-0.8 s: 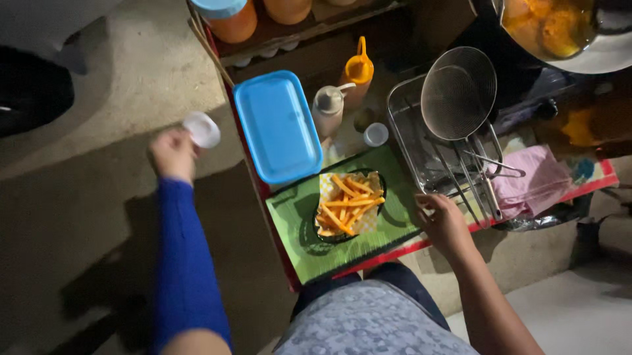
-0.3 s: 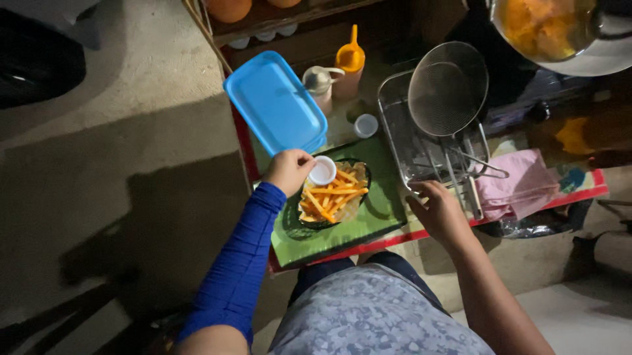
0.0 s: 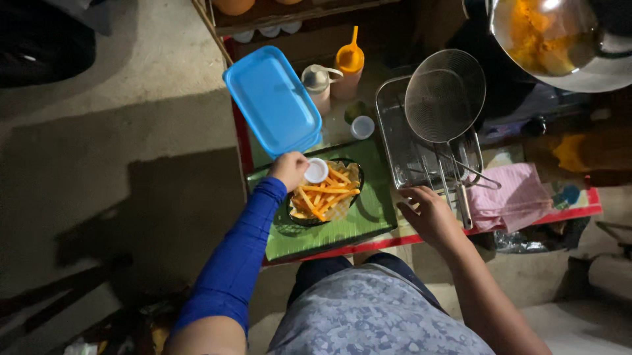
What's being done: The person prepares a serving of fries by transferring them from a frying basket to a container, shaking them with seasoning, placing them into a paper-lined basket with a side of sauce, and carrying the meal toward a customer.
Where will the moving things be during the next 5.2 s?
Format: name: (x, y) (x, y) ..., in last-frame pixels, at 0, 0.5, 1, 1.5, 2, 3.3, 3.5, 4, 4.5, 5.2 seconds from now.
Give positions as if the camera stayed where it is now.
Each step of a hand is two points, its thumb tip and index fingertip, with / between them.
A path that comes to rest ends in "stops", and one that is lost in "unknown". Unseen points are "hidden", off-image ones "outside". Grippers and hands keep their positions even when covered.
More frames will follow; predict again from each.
paper-lined basket of fries: (325, 191) (325, 191) (325, 191) (325, 191) (339, 190) outside outside outside outside (100, 199)
small white lidded sauce cup: (315, 171) (316, 170) (360, 165) (372, 160) (367, 171) outside outside outside (134, 326) (104, 158)
small white lidded sauce cup: (362, 127) (362, 127) (362, 127) (379, 115) hidden (266, 231) (215, 261) (224, 244) (340, 170) (304, 136)
left hand: (309, 162)/(306, 161) (305, 163)/(300, 162) (352, 158)/(351, 157) (293, 175)/(288, 166) (320, 205)/(304, 198) outside outside outside outside (97, 247)/(98, 240)
right hand: (400, 205)/(399, 189) (419, 205)/(418, 189) (427, 208)/(425, 191) (394, 136)/(384, 117) (365, 127)/(359, 117) (256, 285)/(242, 280) (206, 318)/(195, 314) (196, 302)/(188, 288) (305, 205)/(315, 179) (269, 135)/(280, 122)

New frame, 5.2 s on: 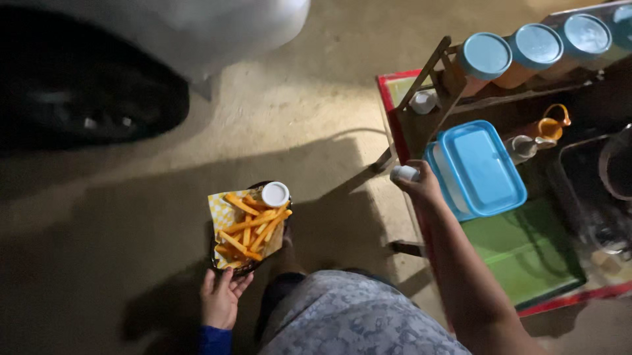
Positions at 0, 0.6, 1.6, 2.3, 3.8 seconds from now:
paper-lined basket of fries: (249, 228) (290, 119) (415, 13) outside outside
small white lidded sauce cup: (275, 194) (333, 77) outside outside outside
small white lidded sauce cup: (405, 175) (425, 139) (428, 184) hidden hidden
left hand: (229, 271)/(229, 264) (251, 155)/(255, 150) (372, 36)/(374, 35) (414, 18)/(414, 16) outside
right hand: (398, 177)/(406, 164) (438, 138)/(427, 135) (439, 180)/(439, 179) (504, 139)/(514, 145) (569, 62)/(560, 65)

